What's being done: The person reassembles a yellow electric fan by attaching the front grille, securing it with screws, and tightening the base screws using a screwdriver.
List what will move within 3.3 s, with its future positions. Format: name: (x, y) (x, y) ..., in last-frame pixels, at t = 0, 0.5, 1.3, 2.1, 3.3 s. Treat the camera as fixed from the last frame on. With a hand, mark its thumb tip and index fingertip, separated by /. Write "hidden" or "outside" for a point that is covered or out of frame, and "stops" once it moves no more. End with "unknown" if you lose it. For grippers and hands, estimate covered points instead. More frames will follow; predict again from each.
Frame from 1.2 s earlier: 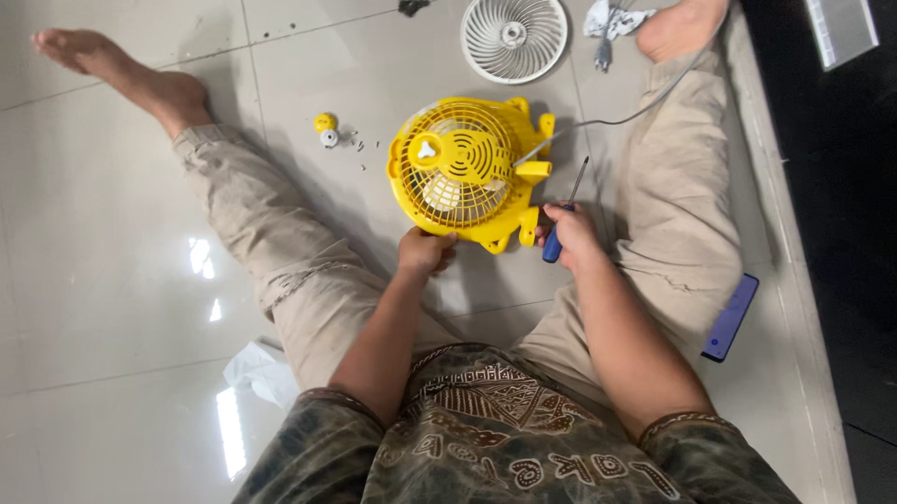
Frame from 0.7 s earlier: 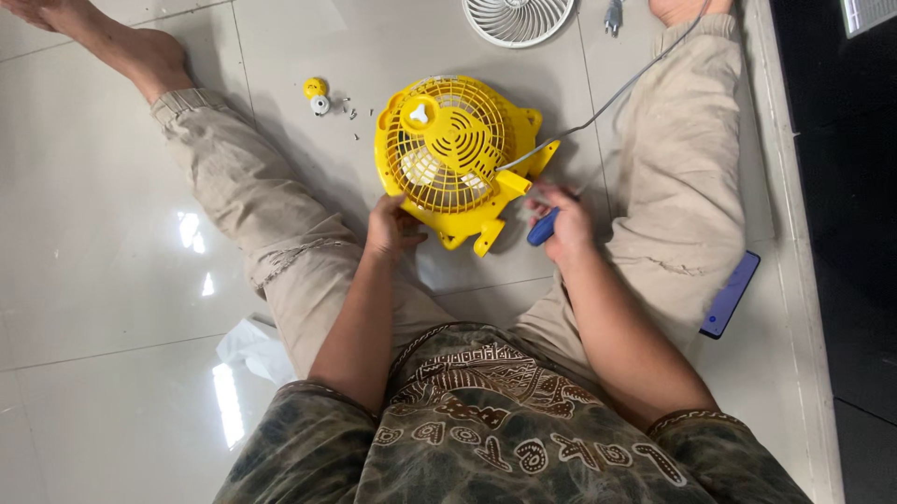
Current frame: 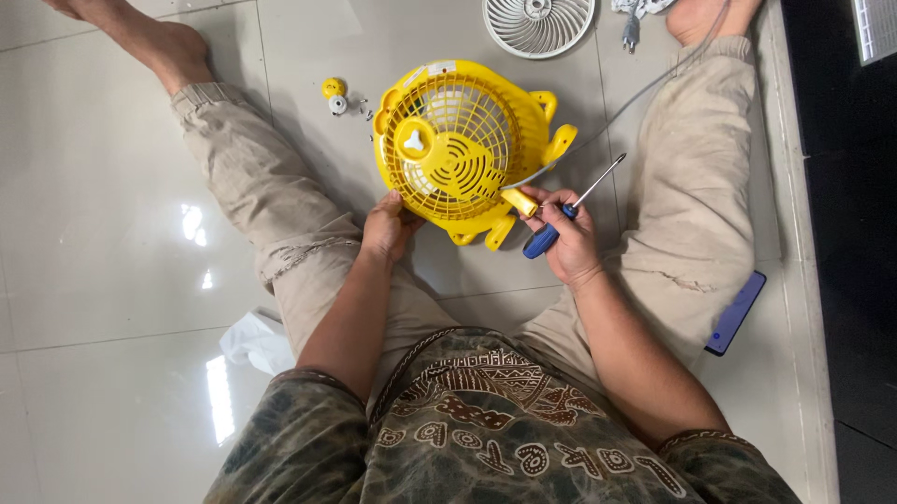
yellow electric fan: (460, 150) (462, 151) (473, 151) (481, 146) (477, 138)
blue-handled screwdriver: (566, 214) (567, 212) (574, 208) (533, 197) (555, 198)
left hand: (395, 190)/(415, 185) (398, 189)/(417, 186) (414, 183)/(430, 202) (423, 186)/(440, 207) (335, 408)/(325, 396)
right hand: (547, 204)/(546, 202) (548, 204)/(549, 201) (550, 201)/(555, 198) (524, 194)/(532, 190) (550, 201)/(552, 190)

